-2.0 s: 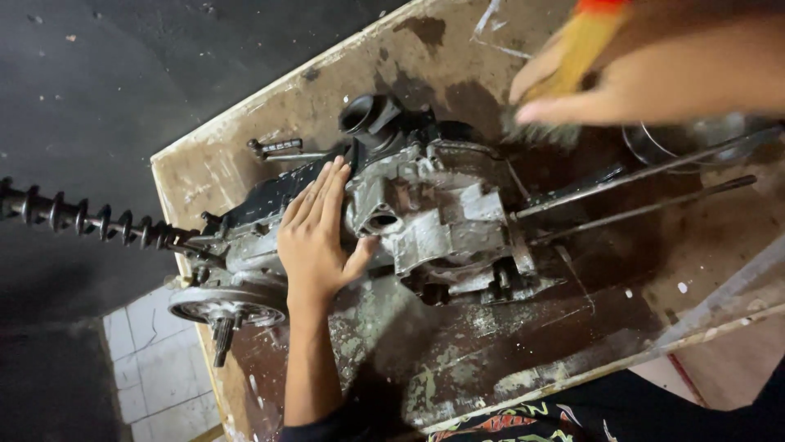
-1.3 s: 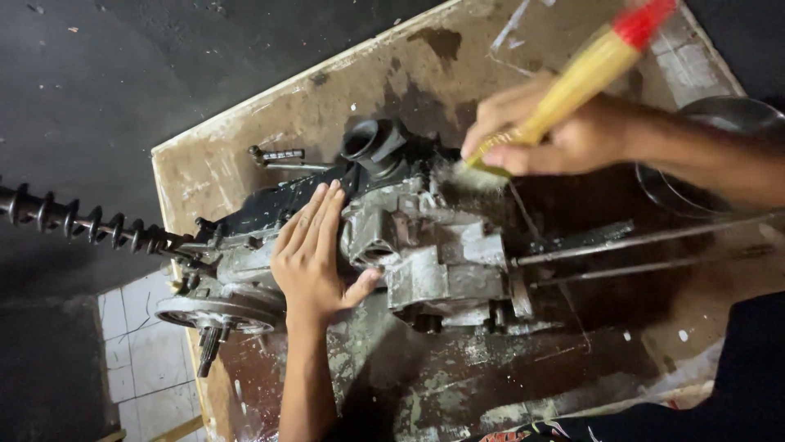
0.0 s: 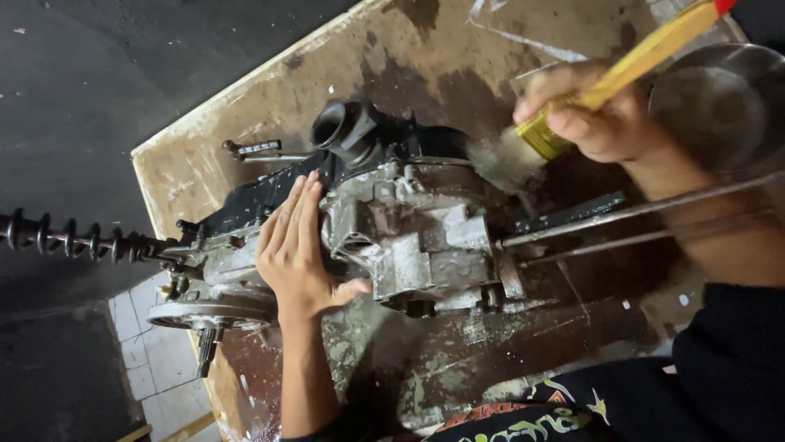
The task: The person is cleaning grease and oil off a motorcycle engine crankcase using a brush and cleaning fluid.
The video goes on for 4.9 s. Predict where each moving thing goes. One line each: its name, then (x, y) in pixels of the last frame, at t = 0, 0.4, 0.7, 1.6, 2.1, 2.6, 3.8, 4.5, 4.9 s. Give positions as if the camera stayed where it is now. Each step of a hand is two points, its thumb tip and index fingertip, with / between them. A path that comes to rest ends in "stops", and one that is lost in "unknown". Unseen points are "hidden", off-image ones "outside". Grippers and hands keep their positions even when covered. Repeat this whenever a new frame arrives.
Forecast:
yellow paintbrush with red tip: (599, 93) (604, 103) (590, 126) (599, 130) (598, 105) (445, 51) (517, 41) (638, 47) (635, 76)
motorcycle engine crankcase with shock absorber: (346, 231) (345, 233) (341, 233) (336, 228) (334, 230) (327, 245) (330, 243) (336, 240) (332, 260)
left hand: (374, 279)/(311, 183) (386, 304)/(313, 182) (395, 320)/(307, 188) (385, 307)/(298, 188) (386, 307)/(299, 193) (398, 313)/(304, 205) (407, 309)/(310, 200) (403, 308)/(310, 195) (399, 308)/(307, 197)
right hand: (543, 136)/(527, 134) (549, 151)/(529, 152) (540, 186)/(524, 188) (534, 162)/(522, 168) (537, 151)/(525, 159) (416, 75)/(395, 76) (478, 102)/(466, 118) (617, 76)/(609, 96) (733, 102)/(741, 100)

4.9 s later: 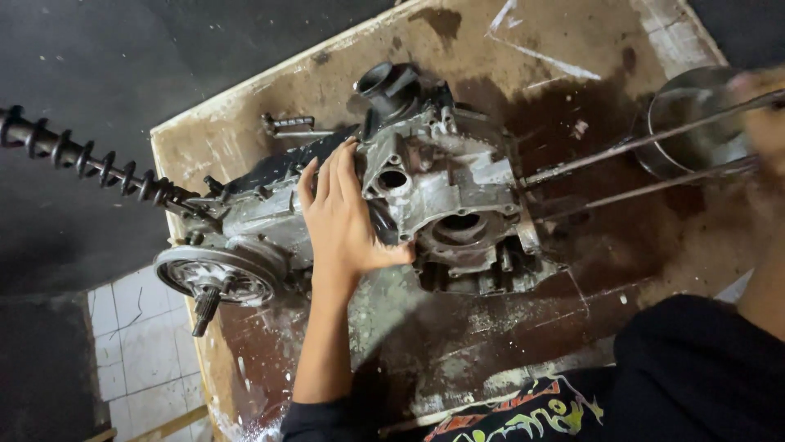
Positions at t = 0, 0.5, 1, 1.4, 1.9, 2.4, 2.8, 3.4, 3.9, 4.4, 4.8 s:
yellow paintbrush with red tip: (650, 74) (648, 107) (645, 152) (563, 177) (548, 182) (532, 161) (509, 89) (480, 87) (367, 75) (378, 48) (569, 97)
motorcycle engine crankcase with shock absorber: (362, 203) (353, 207) (354, 216) (353, 220) (363, 217) (379, 211) (379, 207) (361, 216) (336, 227) (328, 214) (344, 204)
left hand: (422, 254)/(345, 144) (425, 263)/(342, 148) (422, 277)/(345, 163) (428, 276)/(345, 164) (355, 148)/(350, 135) (355, 136)/(352, 125) (357, 134)/(350, 129) (340, 144)/(334, 140) (318, 186)/(304, 185) (316, 191)/(299, 182) (329, 187)/(314, 171)

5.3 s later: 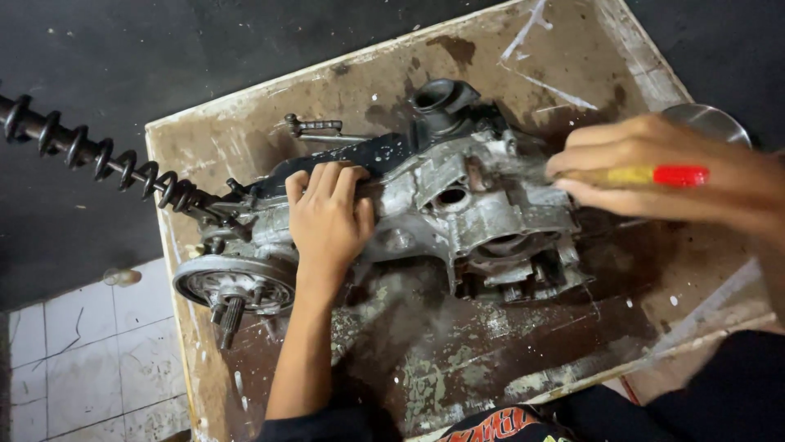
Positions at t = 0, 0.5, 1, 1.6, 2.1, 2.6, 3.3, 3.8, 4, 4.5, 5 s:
yellow paintbrush with red tip: (616, 177) (607, 155) (594, 150) (616, 138) (578, 140) (571, 119) (550, 100) (542, 141) (750, 118) (666, 147) (660, 155)
motorcycle engine crankcase with shock absorber: (395, 209) (400, 223) (390, 235) (398, 209) (401, 200) (409, 217) (410, 224) (422, 213) (427, 206) (440, 189) (448, 192)
left hand: (363, 196)/(360, 174) (372, 210)/(362, 179) (466, 266)/(394, 178) (478, 250)/(411, 163) (473, 247)/(410, 158) (480, 253)/(413, 155) (486, 245)/(415, 154) (488, 246)/(412, 153) (478, 244)/(404, 157) (477, 245)/(408, 162) (478, 257)/(409, 163)
right hand: (558, 187)/(541, 176) (550, 178)/(542, 168) (534, 165)/(523, 154) (536, 165)/(526, 149) (525, 164)/(530, 157) (522, 139)/(540, 137) (496, 149)/(497, 139) (534, 171)/(561, 169) (665, 174)/(674, 177) (627, 153)/(618, 145) (591, 175)/(580, 168)

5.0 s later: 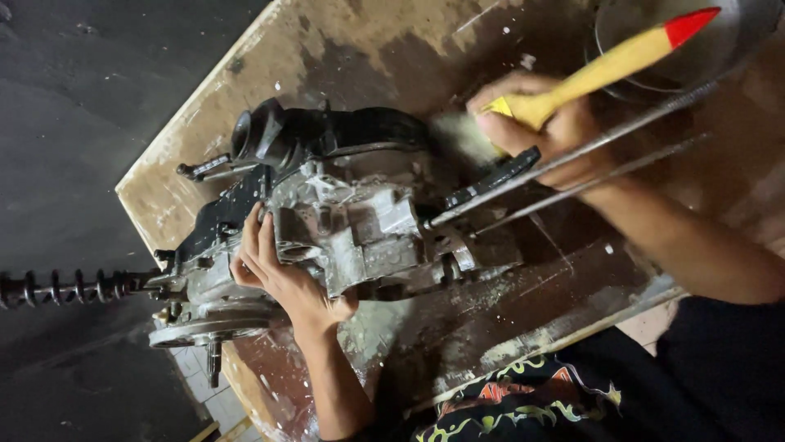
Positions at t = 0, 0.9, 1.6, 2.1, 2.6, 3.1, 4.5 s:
yellow paintbrush with red tip: (577, 86) (532, 119) (530, 93) (534, 100) (572, 92) (576, 116) (563, 320)
motorcycle engine crankcase with shock absorber: (309, 233) (302, 234) (299, 242) (302, 237) (306, 240) (305, 241) (294, 240)
left hand: (353, 298)/(262, 216) (375, 245)/(374, 234) (356, 252)/(365, 240) (354, 248)/(367, 232) (359, 255)/(368, 239) (358, 264)/(367, 243) (219, 195)/(205, 164)
right hand: (488, 144)/(478, 134) (489, 201)/(469, 183) (472, 160)/(462, 147) (463, 153)/(459, 139) (505, 131)/(488, 109) (522, 166)/(485, 150) (498, 274)/(511, 250)

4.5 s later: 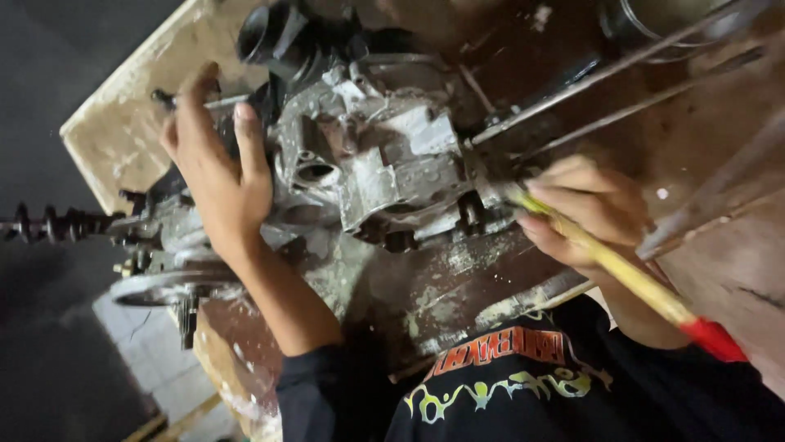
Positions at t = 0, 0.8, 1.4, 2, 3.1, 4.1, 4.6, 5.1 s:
yellow paintbrush with red tip: (604, 255) (741, 172) (608, 251) hidden hidden hidden (614, 215) (545, 174)
motorcycle engine crankcase with shock absorber: (307, 178) (310, 168) (305, 177) (268, 187) (293, 163) (288, 159) (289, 154) (289, 152)
left hand: (227, 111)/(208, 80) (252, 97)/(268, 105) (250, 101)/(264, 106) (352, 232)/(235, 118) (378, 214)/(258, 95) (363, 124)/(225, 42) (352, 109)/(226, 31) (353, 107)/(226, 31)
right hand: (533, 212)/(548, 186) (661, 80)/(681, 70) (499, 180)/(507, 157) unknown

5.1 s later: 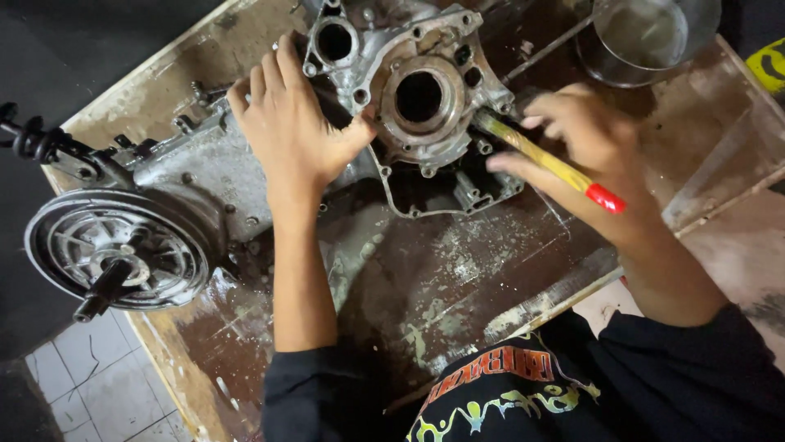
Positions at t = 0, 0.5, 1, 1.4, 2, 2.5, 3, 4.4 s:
yellow paintbrush with red tip: (547, 161) (513, 167) (539, 156) (528, 147) (507, 123) (516, 128) (523, 116) (695, 10)
left hand: (378, 106)/(276, 36) (385, 119)/(276, 42) (373, 111)/(274, 39) (369, 107)/(268, 40) (362, 89)/(262, 36) (357, 90)/(260, 35) (368, 92)/(261, 30) (370, 94)/(266, 25)
right hand: (499, 163)/(526, 124) (499, 164)/(508, 150) (510, 164)/(513, 152) (500, 156)/(505, 141) (491, 132)/(497, 116) (499, 139)/(506, 123) (502, 124)/(516, 104) (693, 21)/(704, 16)

